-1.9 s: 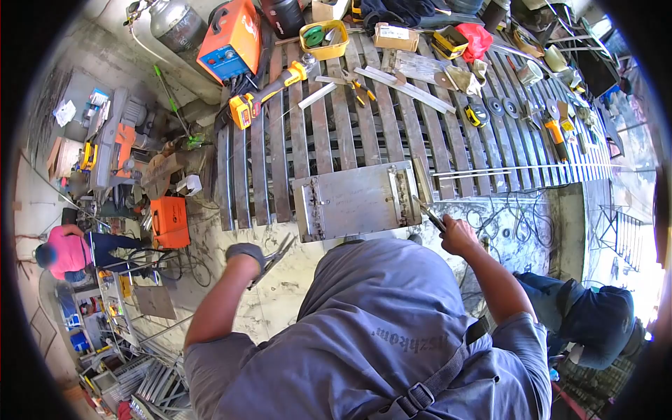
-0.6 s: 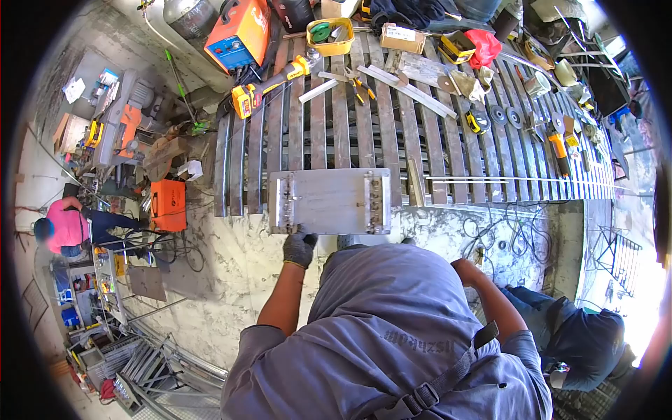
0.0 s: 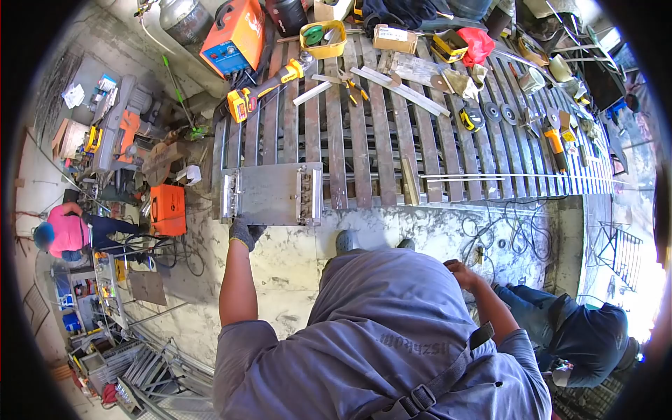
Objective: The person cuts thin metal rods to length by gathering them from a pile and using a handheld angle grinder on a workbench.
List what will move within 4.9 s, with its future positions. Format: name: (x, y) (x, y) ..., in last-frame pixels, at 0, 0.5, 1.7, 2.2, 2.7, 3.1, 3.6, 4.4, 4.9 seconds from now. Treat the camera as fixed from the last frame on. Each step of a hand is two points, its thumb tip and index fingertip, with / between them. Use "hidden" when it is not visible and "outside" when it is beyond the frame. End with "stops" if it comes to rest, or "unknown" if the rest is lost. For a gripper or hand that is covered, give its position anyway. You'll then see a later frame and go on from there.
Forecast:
silver locking pliers: hidden (434, 260) (238, 187) (261, 137) stops
left hand: (248, 211)/(252, 210) (283, 264)/(278, 268) (233, 310)/(231, 310) (190, 272)/(189, 273) (181, 178)/(184, 176) (226, 135)/(229, 131) (265, 136)/(272, 133) (266, 143)/(272, 141) (265, 146)/(270, 145)
right hand: (445, 284)/(440, 278) (437, 271)/(437, 275) (233, 204)/(243, 192) (264, 143)/(264, 126) (202, 169)/(206, 154) (215, 163)/(213, 155) (224, 148)/(215, 152) stops

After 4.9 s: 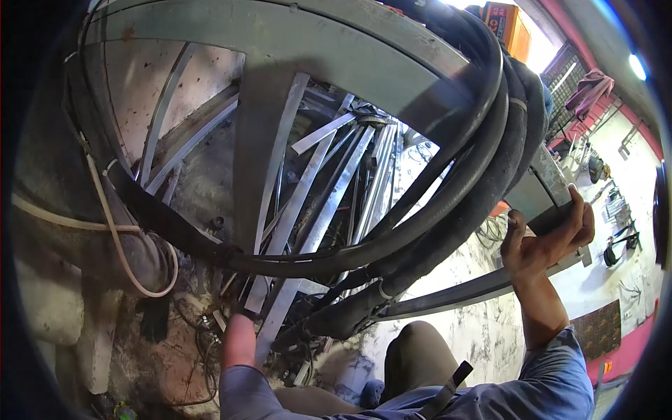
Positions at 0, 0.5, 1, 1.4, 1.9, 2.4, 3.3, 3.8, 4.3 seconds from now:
rusty locking pliers: hidden hidden hidden hidden hidden (488, 85) (462, 61) (464, 66) (464, 66)
silver locking pliers: (509, 112) (509, 112) (509, 112) (509, 112) (509, 112) hidden hidden (556, 116) (552, 113)
left hand: (241, 312)/(241, 303) (242, 332)/(241, 324) (239, 357)/(231, 352) outside unknown
right hand: (513, 208)/(577, 188) (513, 214)/(575, 190) (535, 242)/(571, 195) (620, 264)/(607, 227) (574, 330)/(568, 328) (565, 250)/(560, 251) (532, 153)/(524, 148) (562, 108)/(557, 100) (558, 118)/(554, 116)

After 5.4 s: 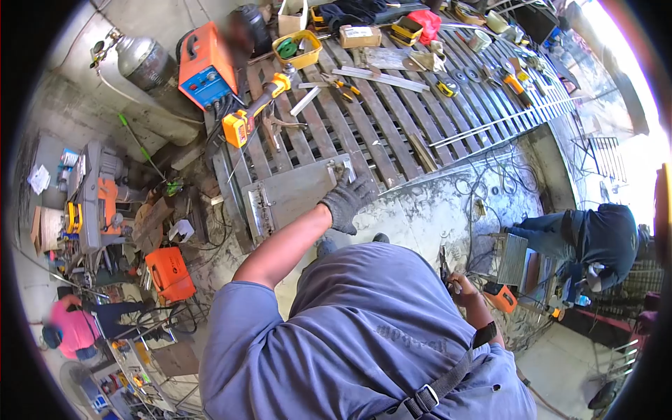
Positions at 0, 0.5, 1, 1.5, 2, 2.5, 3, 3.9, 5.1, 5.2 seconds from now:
silver locking pliers: (446, 271) (440, 282) (440, 275) (454, 270) (454, 264) (397, 228) (390, 217) (385, 215) (387, 231) (388, 230)
short steel angle bar: (422, 152) (422, 152) (422, 152) (413, 146) (379, 168) (372, 180) (369, 180) (367, 175) stops
left hand: (352, 228)/(372, 192) (345, 205)/(356, 184) (347, 209)/(351, 185) (430, 163)/(435, 160) (387, 168)/(388, 166) (371, 171)/(379, 168) (367, 172)/(375, 168) (394, 214)/(388, 226) (393, 228)/(389, 233) (398, 226)/(396, 231)
right hand: (450, 280)/(445, 282) (442, 286)/(439, 292) (442, 280)/(440, 286) (455, 282)/(452, 282) (455, 271)/(449, 270) (403, 242)/(396, 242) (389, 224)/(391, 230) (394, 219)/(403, 221) (401, 244)/(397, 247) (398, 245)/(398, 248)

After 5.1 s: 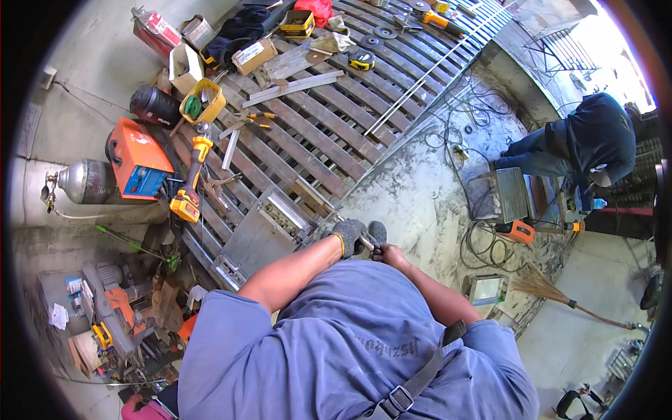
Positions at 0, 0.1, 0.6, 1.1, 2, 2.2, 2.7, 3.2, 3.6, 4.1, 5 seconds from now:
silver locking pliers: (359, 236) (359, 236) (355, 231) (349, 223) (343, 224) (343, 224) (344, 223) (345, 222) (352, 231) stops
left hand: (365, 230)/(363, 236) (366, 229)/(365, 236) (363, 231)/(354, 235) (323, 209)/(315, 175) (320, 210)/(312, 177) (321, 210)/(313, 177) (322, 210)/(311, 179) (319, 211)/(308, 179) (209, 413)/(209, 398) outside (406, 263)/(401, 269)
right hand: (380, 242)/(375, 248) (377, 245)/(376, 249) (355, 248)/(363, 247) (346, 226)/(366, 246) (347, 242)/(352, 245) (347, 240)/(354, 245) (344, 239)/(361, 237) (343, 238)/(359, 236) (404, 258)/(410, 265) (438, 289)/(437, 292) (481, 284)/(484, 288)

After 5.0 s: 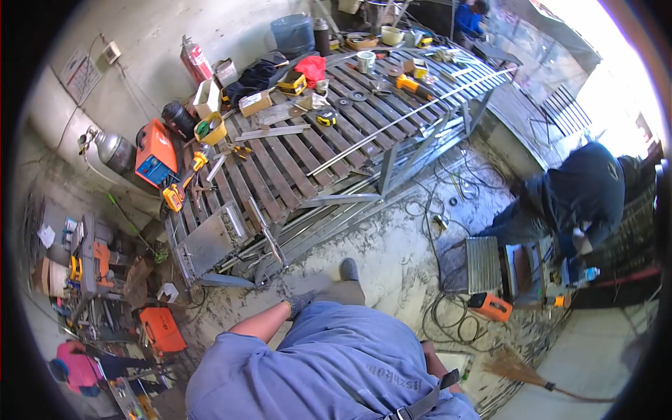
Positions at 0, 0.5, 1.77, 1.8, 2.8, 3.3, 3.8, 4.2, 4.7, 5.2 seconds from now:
long thin metal rod: (418, 110) (418, 110) (418, 110) (418, 110) (384, 130) (383, 125) (392, 120) (384, 123) (357, 131) (357, 131)
short thin metal rod: (341, 159) (341, 159) (351, 151) (351, 152) (291, 183) (289, 185) (291, 182) (290, 183) stops
orange corded angle grinder: (411, 85) (411, 85) (407, 86) (407, 86) (417, 128) (433, 165) (475, 207) (464, 198) (425, 154) (373, 111)
left hand: (317, 291)/(318, 300) (361, 226)/(360, 226) (351, 153)/(347, 144) (351, 153)/(347, 145) (297, 184)/(302, 171) (289, 188)/(293, 182) (292, 182)/(293, 177) (323, 172)/(325, 165) (328, 171)/(327, 154) (371, 161)/(376, 157)
right hand: (411, 343)/(415, 349) (437, 280)/(444, 281) (413, 93)/(413, 85) (413, 95)/(412, 87) (417, 142)/(419, 143) (431, 185)/(434, 185) (465, 227)/(468, 220) (454, 217)/(456, 216) (417, 171)/(423, 168) (381, 105)/(369, 106)

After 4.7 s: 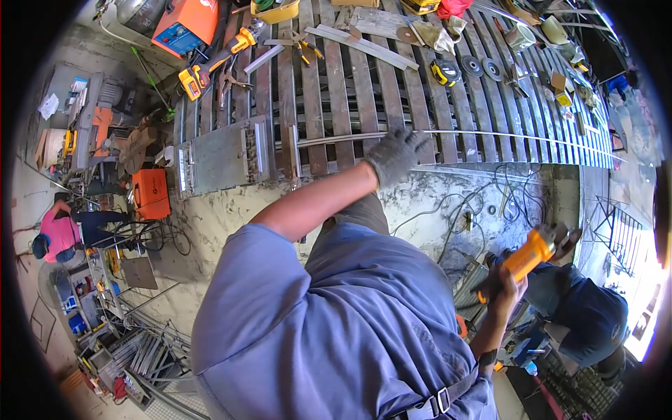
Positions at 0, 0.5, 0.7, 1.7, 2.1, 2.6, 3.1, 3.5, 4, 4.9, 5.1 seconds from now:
long thin metal rod: (472, 132) (472, 132) (472, 132) (492, 129) (497, 128) (479, 128) (473, 128) (467, 129) (460, 129) (470, 129) (476, 129)
short thin metal rod: (346, 140) (346, 140) (346, 140) (365, 135) (361, 136) (360, 135) (357, 135) (354, 136) (351, 135) (353, 136) (357, 136)
orange corded angle grinder: (526, 258) (540, 211) (528, 200) (466, 170) (478, 146) (442, 173) (440, 176) stops
left hand: (415, 162)/(427, 140) (484, 274)/(490, 257) (479, 256)/(485, 214) (404, 139)/(401, 128) (394, 137)/(393, 133) (389, 140)/(392, 135) stops
right hand: (505, 267)/(510, 260) (554, 220)/(539, 182) (527, 191)/(521, 180) (459, 172)/(461, 153) (468, 146)/(474, 134) (432, 174)/(435, 169) stops

